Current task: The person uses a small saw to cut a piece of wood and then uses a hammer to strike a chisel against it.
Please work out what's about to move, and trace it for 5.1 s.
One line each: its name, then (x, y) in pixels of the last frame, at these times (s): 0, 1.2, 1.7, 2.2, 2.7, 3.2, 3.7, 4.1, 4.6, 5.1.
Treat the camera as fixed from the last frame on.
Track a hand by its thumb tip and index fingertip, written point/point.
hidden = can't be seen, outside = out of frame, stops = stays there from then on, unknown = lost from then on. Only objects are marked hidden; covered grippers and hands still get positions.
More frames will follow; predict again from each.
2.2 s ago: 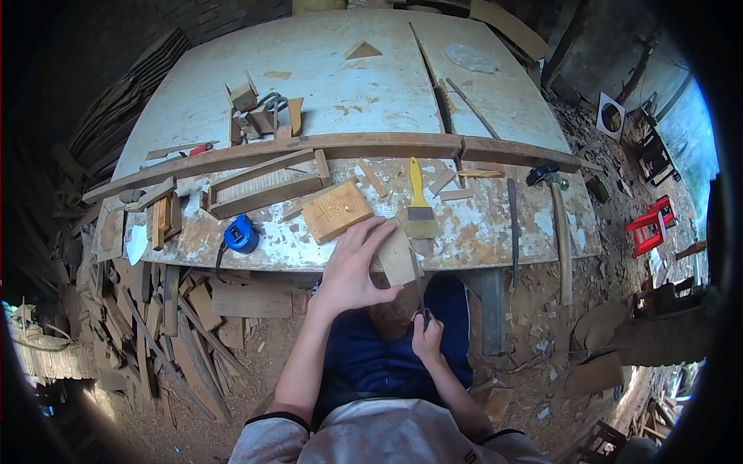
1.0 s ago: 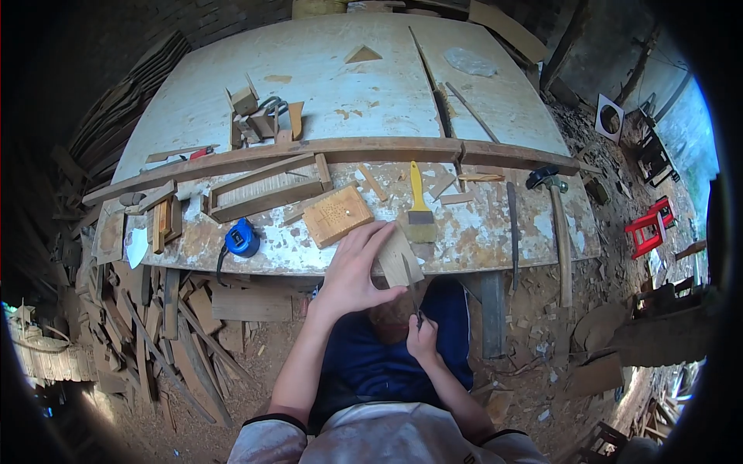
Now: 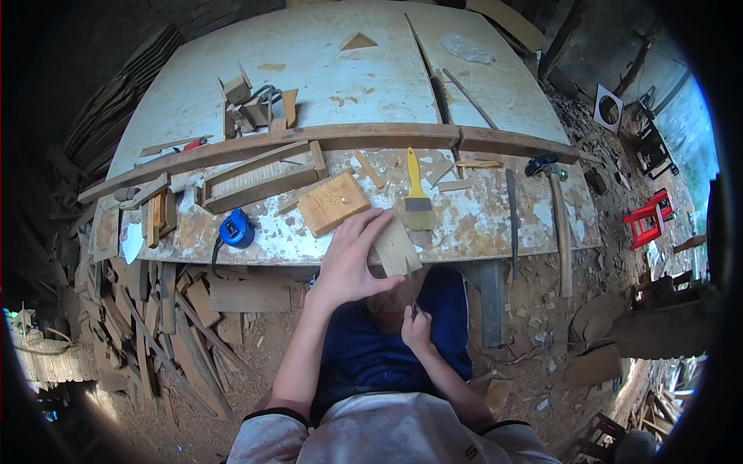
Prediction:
small hand saw with dark handle: (412, 290) (412, 283) (413, 291) (410, 286) (407, 275) (409, 274) (408, 282) (404, 276) (407, 280) (408, 289)
left hand: (398, 278)/(389, 212) (397, 277)/(389, 211) (396, 279)/(391, 214) (396, 280)/(391, 215) (396, 278)/(391, 215) (397, 281)/(385, 209) (396, 277)/(382, 197) (397, 280)/(384, 202) stops

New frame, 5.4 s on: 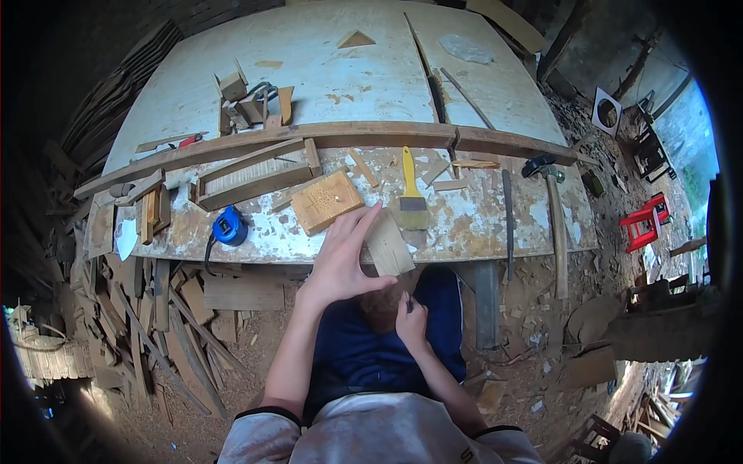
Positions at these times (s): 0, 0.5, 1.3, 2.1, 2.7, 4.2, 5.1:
right hand: (400, 294)/(397, 299) (402, 299)/(398, 308) (402, 299)/(400, 311) (402, 299)/(400, 313) (410, 300)/(407, 314) (407, 290)/(404, 304) (413, 289)/(410, 304)

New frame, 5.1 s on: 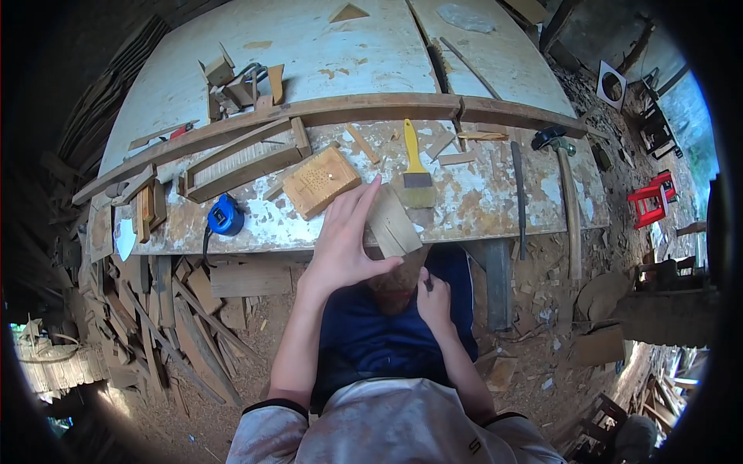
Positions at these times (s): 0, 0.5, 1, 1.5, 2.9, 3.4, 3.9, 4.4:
right hand: (421, 270)/(419, 285) (417, 269)/(412, 280) (410, 275)/(407, 286) (420, 274)/(415, 285) (407, 274)/(405, 281) (408, 269)/(406, 282) (414, 272)/(412, 287) (415, 262)/(411, 277)

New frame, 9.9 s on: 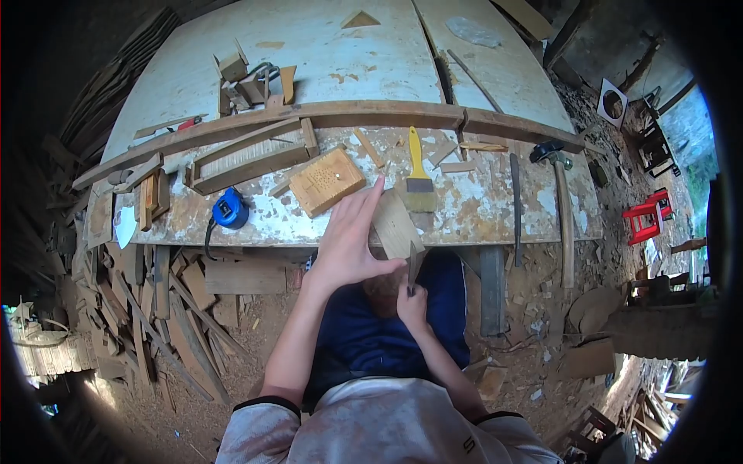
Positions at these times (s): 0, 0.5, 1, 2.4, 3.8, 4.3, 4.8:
small hand saw with dark handle: (412, 267) (439, 245) (435, 240) (406, 247) (412, 258) stops
thin pale wooden board: (395, 226) (390, 221) (397, 222) (404, 231) (408, 235) stops
left hand: (397, 261)/(380, 173) (394, 255)/(380, 179) (414, 251)/(386, 190) (392, 256)/(394, 218) (405, 255)/(402, 201) stops
right hand: (403, 273)/(402, 286) (416, 278)/(417, 288) (429, 281)/(426, 284) (415, 290)/(413, 291) (415, 288)/(418, 288) stops

